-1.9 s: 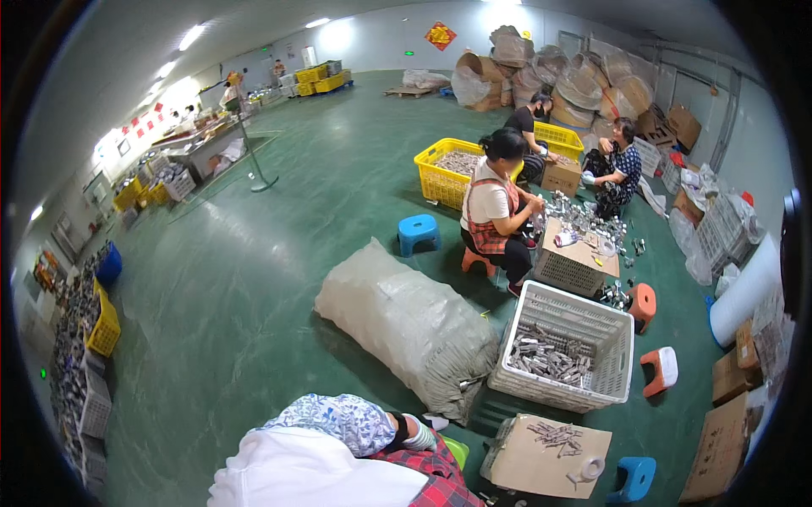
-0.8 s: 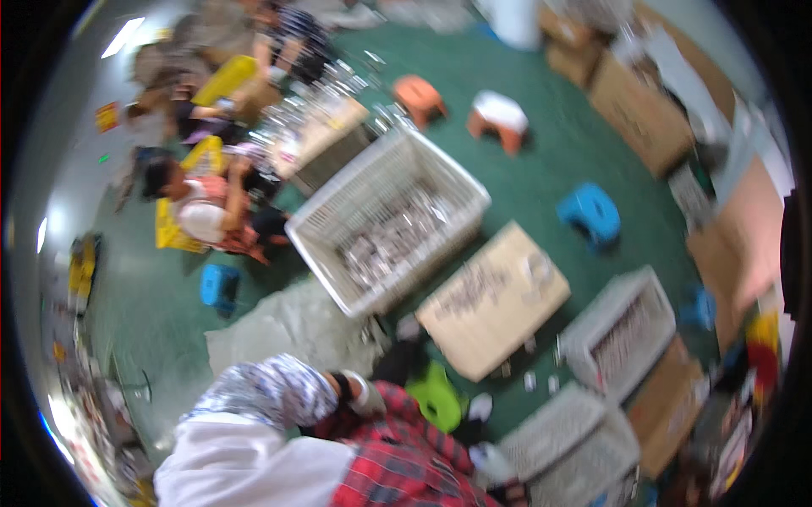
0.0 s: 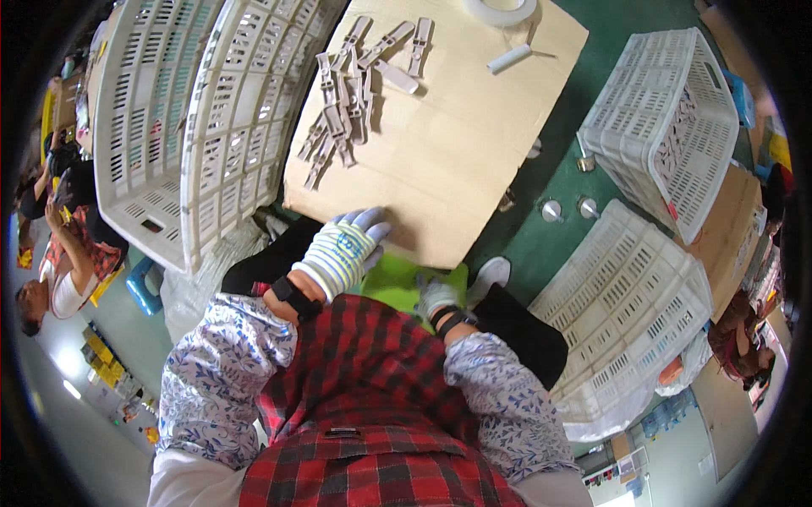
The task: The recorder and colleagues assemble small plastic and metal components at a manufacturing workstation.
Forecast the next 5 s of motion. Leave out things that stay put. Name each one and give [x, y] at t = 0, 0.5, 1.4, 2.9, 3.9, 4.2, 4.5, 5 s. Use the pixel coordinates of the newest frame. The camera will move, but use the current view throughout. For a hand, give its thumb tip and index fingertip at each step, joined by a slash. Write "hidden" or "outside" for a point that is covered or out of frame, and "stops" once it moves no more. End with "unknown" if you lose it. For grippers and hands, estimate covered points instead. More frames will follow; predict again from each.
green plastic stool: [403, 284] [428, 242] hidden hidden hidden hidden hidden hidden
pair of striped work gloves: hidden hidden hidden hidden [329, 274] [293, 271] [335, 354] [155, 232]
left hand: [398, 248]/[408, 224] [424, 184]/[423, 175] [335, 399]/[422, 392] [307, 334]/[334, 285] [248, 170]/[279, 152] [177, 160]/[191, 138] [280, 412]/[253, 358] [80, 223]/[75, 200]
right hand: [434, 291]/[446, 272] [389, 268]/[394, 268] [410, 400]/[401, 375] [345, 340]/[341, 325] [277, 319]/[255, 217] [259, 323]/[231, 236] [375, 307]/[265, 274] [325, 369]/[317, 311]

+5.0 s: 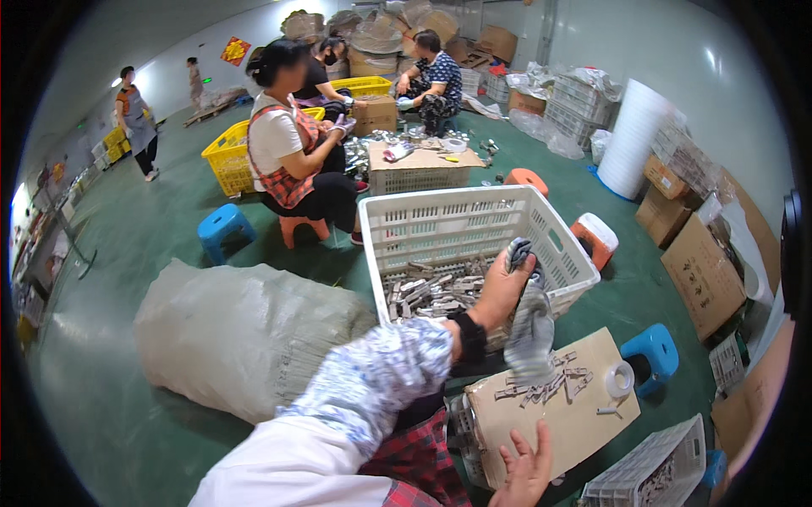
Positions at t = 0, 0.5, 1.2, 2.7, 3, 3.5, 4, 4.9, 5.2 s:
pair of striped work gloves: [528, 317] outside outside outside [439, 501] [435, 489] outside hidden hidden
left hand: [534, 258]/[533, 248] [506, 494]/[524, 492] [436, 500]/[439, 495] [404, 501]/[412, 503] [412, 492]/[420, 495] [405, 494]/[414, 499] [399, 493]/[416, 501] [438, 497]/[439, 497] [416, 484]/[417, 482]
right hand: [534, 448]/[553, 421] outside/[561, 499] outside outside [458, 499]/[458, 488] [457, 495]/[456, 487] outside [398, 474]/[392, 469] [391, 480]/[394, 461]

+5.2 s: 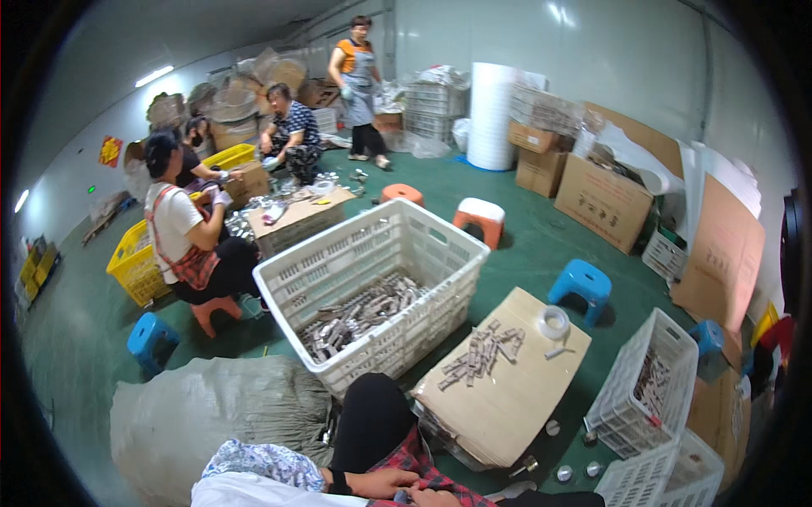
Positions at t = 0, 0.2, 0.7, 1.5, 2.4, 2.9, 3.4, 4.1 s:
left hand: [414, 491]/[415, 490] [411, 492]/[410, 493] [422, 504]/[417, 504] outside/[429, 496] outside [412, 495]/[418, 493] [450, 487]/[447, 481] outside
right hand: [393, 499]/[386, 482] [399, 491]/[394, 473] [419, 498]/[421, 477] outside/[430, 496] outside outside [502, 449]/[497, 444] [484, 420]/[479, 414]

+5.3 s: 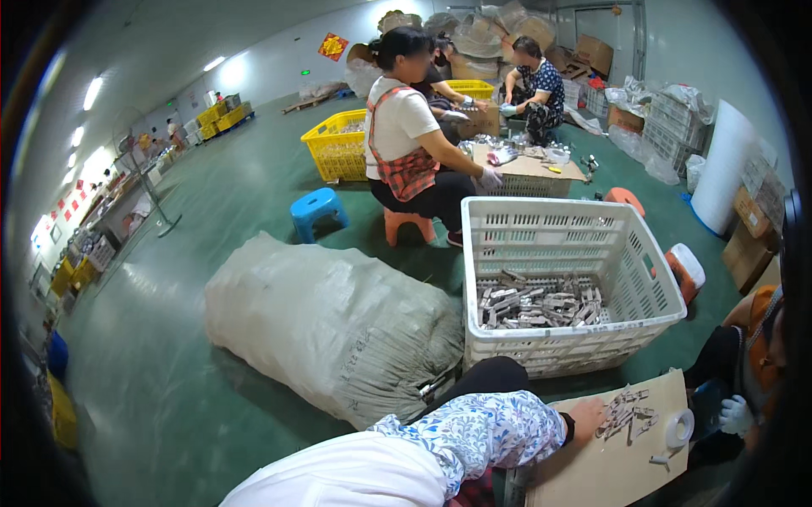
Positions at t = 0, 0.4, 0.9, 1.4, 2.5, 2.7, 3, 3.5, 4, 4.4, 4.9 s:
clear tape roll: [679, 428] [679, 428] [679, 428] [679, 428] [679, 428] [679, 428] [685, 442] [672, 451] [666, 466] [675, 479] [691, 473]
small gray-handled tool: [658, 460] [658, 460] [658, 460] [658, 460] [664, 466] [663, 467] [663, 468] [661, 476] [665, 486] [663, 489] [660, 493]
left hand: [590, 433]/[601, 414] [570, 427]/[578, 404] [568, 429]/[572, 410] [555, 420]/[562, 400] [577, 485]/[605, 482] [581, 477]/[603, 474] [597, 475]/[616, 471] [618, 469]/[631, 465] [618, 477]/[629, 474] [622, 487]/[621, 484] [647, 484]/[651, 480]
right hand: outside outside outside outside [653, 472]/[663, 473] [656, 463]/[662, 469] [670, 464]/[666, 469] [659, 475]/[663, 475] [673, 479]/[674, 482] [662, 492]/[670, 494] [666, 495]/[667, 496]

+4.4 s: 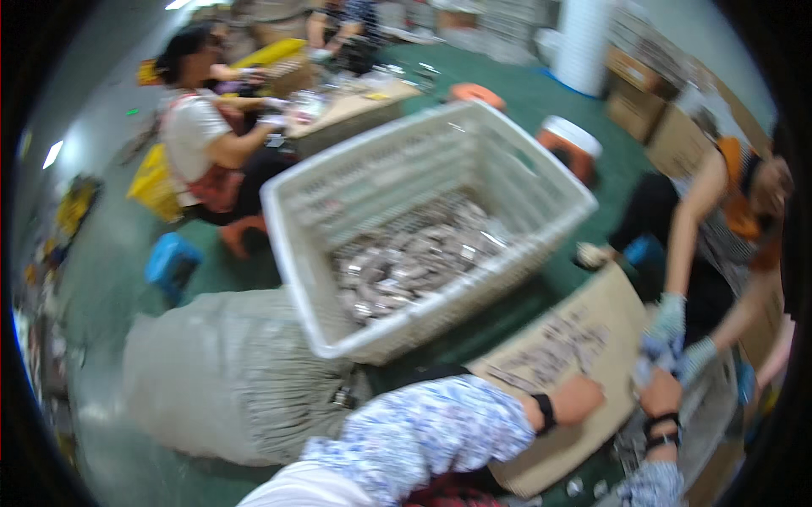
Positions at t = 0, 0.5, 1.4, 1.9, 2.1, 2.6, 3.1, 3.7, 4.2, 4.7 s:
clear tape roll: [652, 370] [669, 349] [678, 342] stops
small gray-handled tool: [642, 388] [642, 385] [601, 479] [630, 447] hidden hidden hidden hidden hidden hidden
left hand: [591, 407]/[588, 405] [620, 381]/[623, 372] [646, 355]/[643, 354] [587, 415]/[582, 418] [553, 439]/[549, 438] [530, 461]/[530, 458] [532, 460]/[533, 455] [533, 461]/[531, 455] [528, 452]/[526, 449] [527, 467]/[528, 463]
right hand: [645, 382]/[655, 378] [651, 377]/[653, 375] [574, 470]/[588, 467] [616, 444]/[626, 438] [635, 436]/[644, 428] [614, 435]/[623, 425] [595, 426]/[609, 413] [582, 415]/[598, 396] [576, 413]/[590, 395] [577, 422]/[587, 401]

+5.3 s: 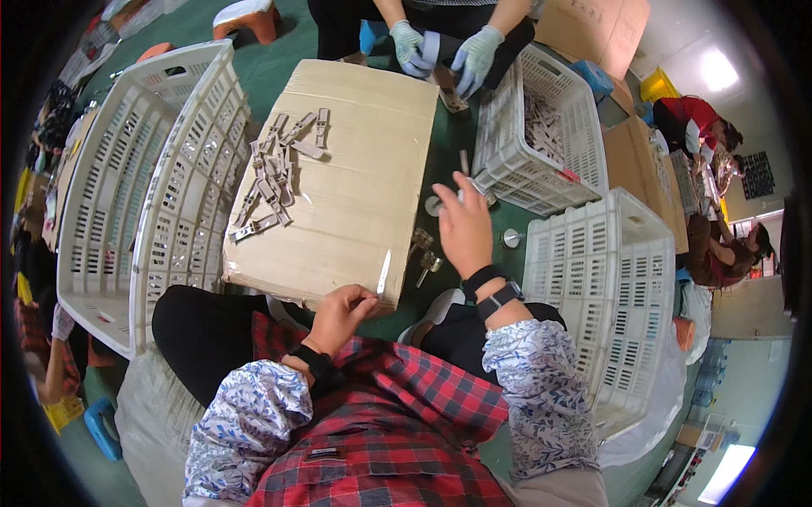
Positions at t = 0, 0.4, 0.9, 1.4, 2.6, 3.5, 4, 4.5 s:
small gray-handled tool: [472, 189] [433, 229] [427, 242] [422, 242] [434, 232] [312, 220] stops
small gray metal piece: hidden hidden hidden hidden hidden hidden [336, 137] [332, 236]
left hand: [372, 302]/[371, 301] [375, 297]/[372, 298] [384, 292]/[384, 295] [389, 296]/[385, 287] [389, 313]/[400, 291] [399, 318]/[404, 297] [389, 320]/[397, 297] [389, 317]/[394, 299]
right hand: [444, 211]/[440, 188] [403, 245]/[408, 218] [399, 256]/[404, 230] [400, 254]/[398, 232] [424, 227]/[431, 198] [350, 130]/[346, 126] [346, 137]/[347, 134] [344, 243]/[343, 237]

